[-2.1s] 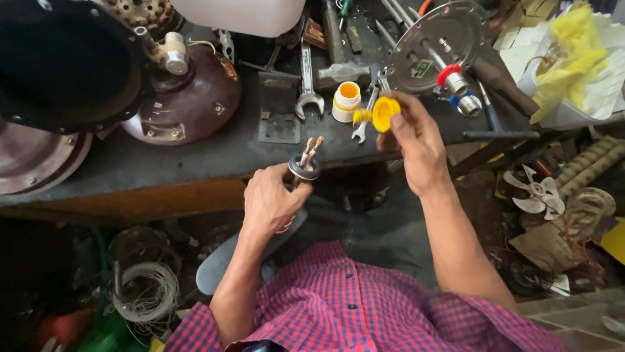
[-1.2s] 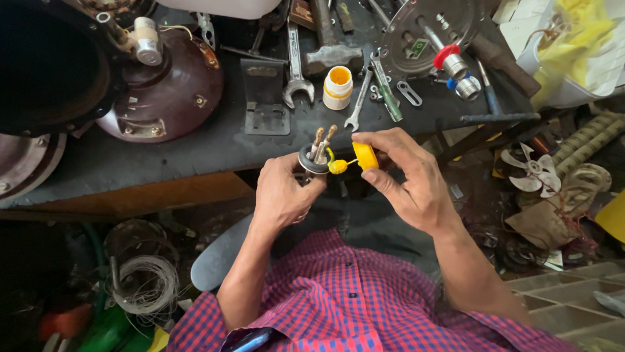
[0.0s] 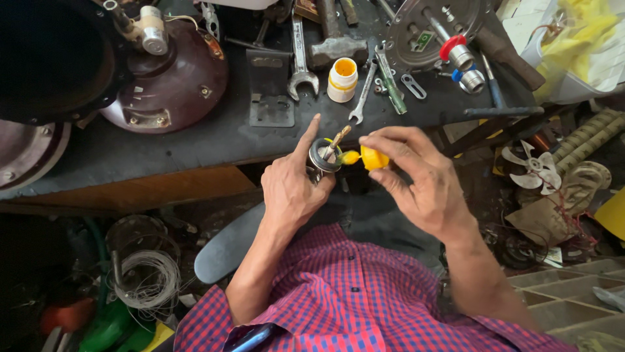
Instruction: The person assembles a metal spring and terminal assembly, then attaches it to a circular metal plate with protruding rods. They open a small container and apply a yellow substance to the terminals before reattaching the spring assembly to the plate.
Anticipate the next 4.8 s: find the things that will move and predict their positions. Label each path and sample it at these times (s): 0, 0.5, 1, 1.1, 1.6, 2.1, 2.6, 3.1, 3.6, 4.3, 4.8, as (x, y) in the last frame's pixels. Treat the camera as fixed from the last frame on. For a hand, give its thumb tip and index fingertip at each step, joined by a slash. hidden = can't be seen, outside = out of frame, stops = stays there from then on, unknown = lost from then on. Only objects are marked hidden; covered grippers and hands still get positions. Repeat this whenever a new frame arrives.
metal coil heating element with terminals: (326, 155) (328, 159) (328, 157) (328, 156) (327, 161) (316, 164) (304, 163) (297, 161) stops
yellow cap with applicator dauber: (373, 156) (378, 162) (362, 174) (368, 175) (383, 161) (372, 58) (344, 78) (388, 49) (369, 58) (346, 75) (346, 75)
small white bottle with yellow ring: (342, 81) (342, 81) (342, 81) (342, 81) (342, 81) (342, 81) (342, 81) (360, 59) (342, 71) (341, 93) (341, 93)
left hand: (328, 177)/(317, 114) (331, 179)/(322, 120) (331, 175)/(322, 119) (333, 173)/(322, 119) (334, 174)/(321, 122) (319, 183)/(311, 130) (309, 181)/(298, 130) (304, 173)/(292, 129) stops
right hand: (372, 171)/(366, 137) (376, 176)/(370, 145) (362, 194)/(357, 160) (365, 190)/(362, 155) (379, 175)/(379, 141) (373, 79)/(370, 33) (346, 96)/(335, 55) (379, 66)/(379, 36) (354, 73)/(362, 38) (360, 96)/(353, 43) (364, 73)/(354, 39)

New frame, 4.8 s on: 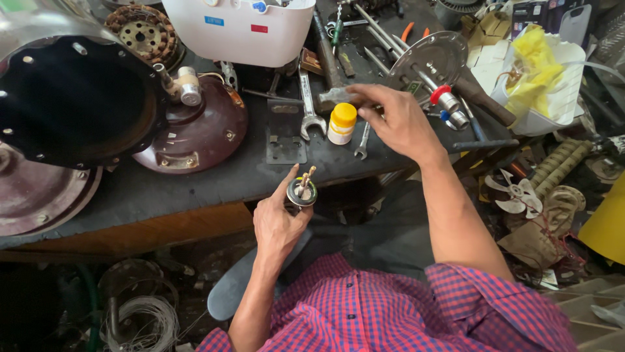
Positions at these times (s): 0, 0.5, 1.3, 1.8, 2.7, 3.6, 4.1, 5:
metal coil heating element with terminals: (302, 192) (301, 191) (300, 189) (297, 188) (300, 187) (302, 183) (318, 194) (321, 197)
yellow cap with applicator dauber: (344, 113) (350, 116) (361, 91) (369, 95) (332, 182) (321, 195) (339, 144) (319, 157)
small white bottle with yellow ring: (341, 130) (339, 129) (338, 118) stops
left hand: (310, 202)/(296, 165) (308, 202)/(296, 164) (309, 200)/(295, 164) (305, 194)/(295, 177) (308, 194)/(300, 177) (304, 193)/(297, 171) (321, 202)/(317, 186) (324, 207)/(322, 188)
right hand: (361, 111)/(350, 84) (348, 130)/(337, 107) (357, 92)/(354, 81) (373, 92)/(363, 80) (331, 200)/(323, 169) (316, 213)/(311, 178) (341, 163)/(326, 130) (323, 176)/(302, 153)

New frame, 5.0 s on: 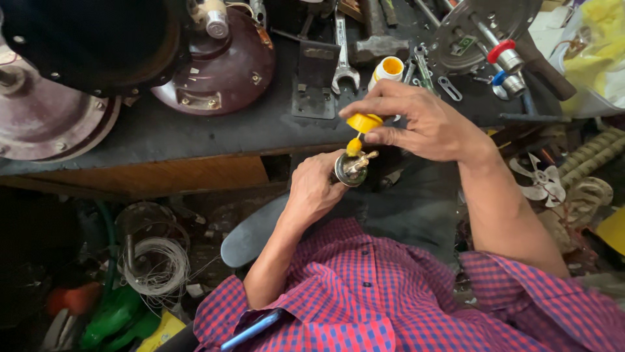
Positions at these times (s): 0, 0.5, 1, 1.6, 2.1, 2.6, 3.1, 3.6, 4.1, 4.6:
metal coil heating element with terminals: (352, 168) (350, 171) (349, 169) (346, 165) (346, 166) (341, 161) (332, 163) (316, 160) stops
yellow cap with applicator dauber: (363, 122) (344, 141) (348, 125) (385, 139) (380, 175) (384, 176) (450, 93) (403, 62) (394, 76) (423, 57)
small white bottle with yellow ring: (387, 74) (387, 74) (387, 74) (387, 74) (387, 74) (387, 74) (387, 74) (387, 74) (389, 83) (405, 64)
left hand: (353, 179)/(354, 158) (353, 176)/(349, 162) (353, 176)/(349, 160) (352, 176)/(358, 148) (349, 176)/(353, 147) (349, 170)/(350, 142) (340, 170)/(343, 142) (331, 167)/(337, 146) stops
right hand: (364, 144)/(344, 116) (352, 159)/(328, 134) (351, 143)/(331, 124) (384, 154)/(371, 130) (367, 195)/(374, 157) (371, 194)/(382, 162) (432, 108)/(453, 72) (402, 85)/(394, 43) (383, 103)/(381, 58) (429, 64)/(417, 46)

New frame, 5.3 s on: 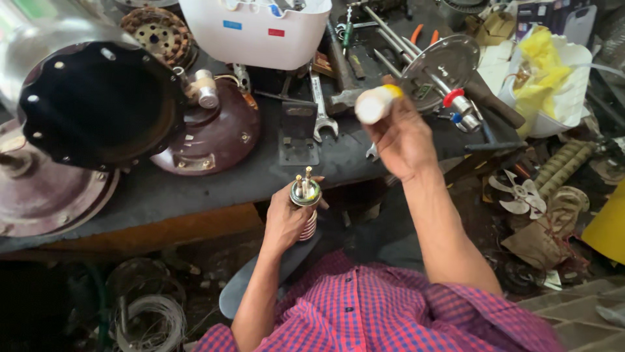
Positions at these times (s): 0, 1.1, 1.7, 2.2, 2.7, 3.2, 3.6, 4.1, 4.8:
metal coil heating element with terminals: (306, 194) (305, 192) (305, 190) (306, 189) (306, 189) (315, 191) stops
yellow cap with applicator dauber: (393, 92) (358, 118) (367, 110) (376, 98) (389, 91) (369, 157) (348, 156) (353, 180) (352, 191)
small white bottle with yellow ring: (374, 105) (350, 130) (350, 125) (349, 119) stops
left hand: (314, 198)/(320, 180) (315, 197)/(320, 179) (316, 194)/(320, 177) (316, 193)/(321, 176) (316, 192)/(321, 178) (329, 194)/(330, 175) (332, 196)/(332, 175) (327, 197)/(330, 169) (324, 200)/(329, 168)
right hand: (387, 106)/(375, 89) (353, 135)/(347, 102) (361, 130)/(356, 104) (370, 113)/(363, 84) (382, 106)/(384, 78) (373, 176)/(365, 144) (347, 177)/(337, 143) (353, 197)/(341, 164) (350, 211)/(340, 177)

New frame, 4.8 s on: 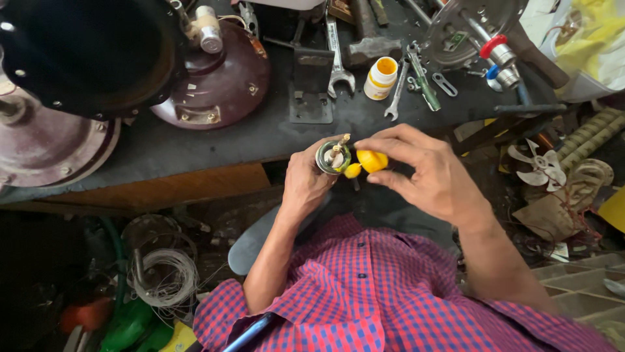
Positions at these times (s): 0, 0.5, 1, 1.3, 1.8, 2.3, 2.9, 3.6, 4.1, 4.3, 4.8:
metal coil heating element with terminals: (333, 157) (341, 163) (341, 167) (342, 169) (340, 164) (334, 161) (336, 162) (335, 161) (337, 161) (340, 164) (342, 176)
yellow cap with applicator dauber: (371, 159) (387, 130) (338, 141) (330, 143) (330, 125) (371, 106) (379, 137) (387, 130) (408, 127) (432, 103) (394, 56)
left hand: (338, 170)/(345, 135) (350, 171)/(355, 142) (347, 173)/(343, 160) (346, 174)/(340, 160) (344, 173)/(340, 159) (344, 167)/(348, 138) (345, 169)/(352, 139) (347, 169)/(352, 142) (345, 171)/(354, 139) (349, 172)/(356, 143) (358, 181)/(364, 166)
right hand: (368, 181)/(359, 143) (383, 154)/(378, 112) (341, 159)/(319, 130) (334, 159)/(312, 134) (334, 148)/(314, 119) (370, 130)/(363, 95) (374, 155)/(374, 122) (378, 152)/(379, 115) (400, 146)/(408, 114) (419, 118)/(443, 88) (396, 75)/(386, 37)

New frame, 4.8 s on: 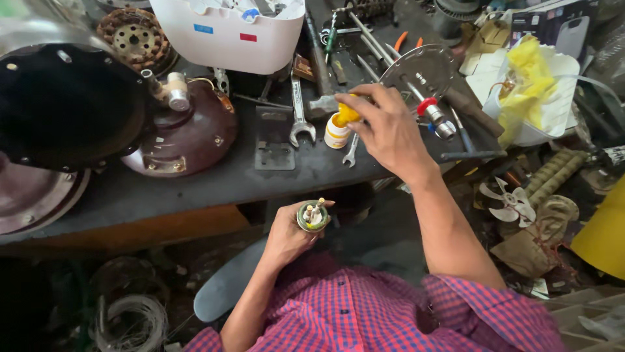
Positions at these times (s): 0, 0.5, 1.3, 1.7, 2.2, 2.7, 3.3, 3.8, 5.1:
metal coil heating element with terminals: (312, 216) (311, 217) (309, 215) (304, 216) (302, 216) (303, 216) (302, 215) (302, 214) (296, 212)
yellow cap with applicator dauber: (350, 110) (338, 121) (364, 103) (366, 108) (370, 114) (338, 125) (342, 122) (341, 117) (354, 180)
small white bottle with yellow ring: (338, 132) (338, 132) (344, 121) (360, 127) (347, 128) (329, 143) (333, 140) (332, 135) (323, 201)
left hand: (328, 221)/(334, 206) (328, 221)/(333, 206) (325, 218)/(329, 203) (323, 219)/(327, 205) (322, 220)/(325, 205) (320, 219)/(324, 206) (320, 219)/(324, 205) (319, 219)/(324, 205) (322, 216)/(320, 178)
right hand: (354, 126)/(341, 96) (336, 138)/(330, 109) (361, 121)/(362, 98) (384, 128)/(365, 118) (369, 128)/(372, 108) (330, 143)/(333, 107) (341, 141)/(335, 118) (342, 139)/(333, 115) (352, 204)/(337, 175)

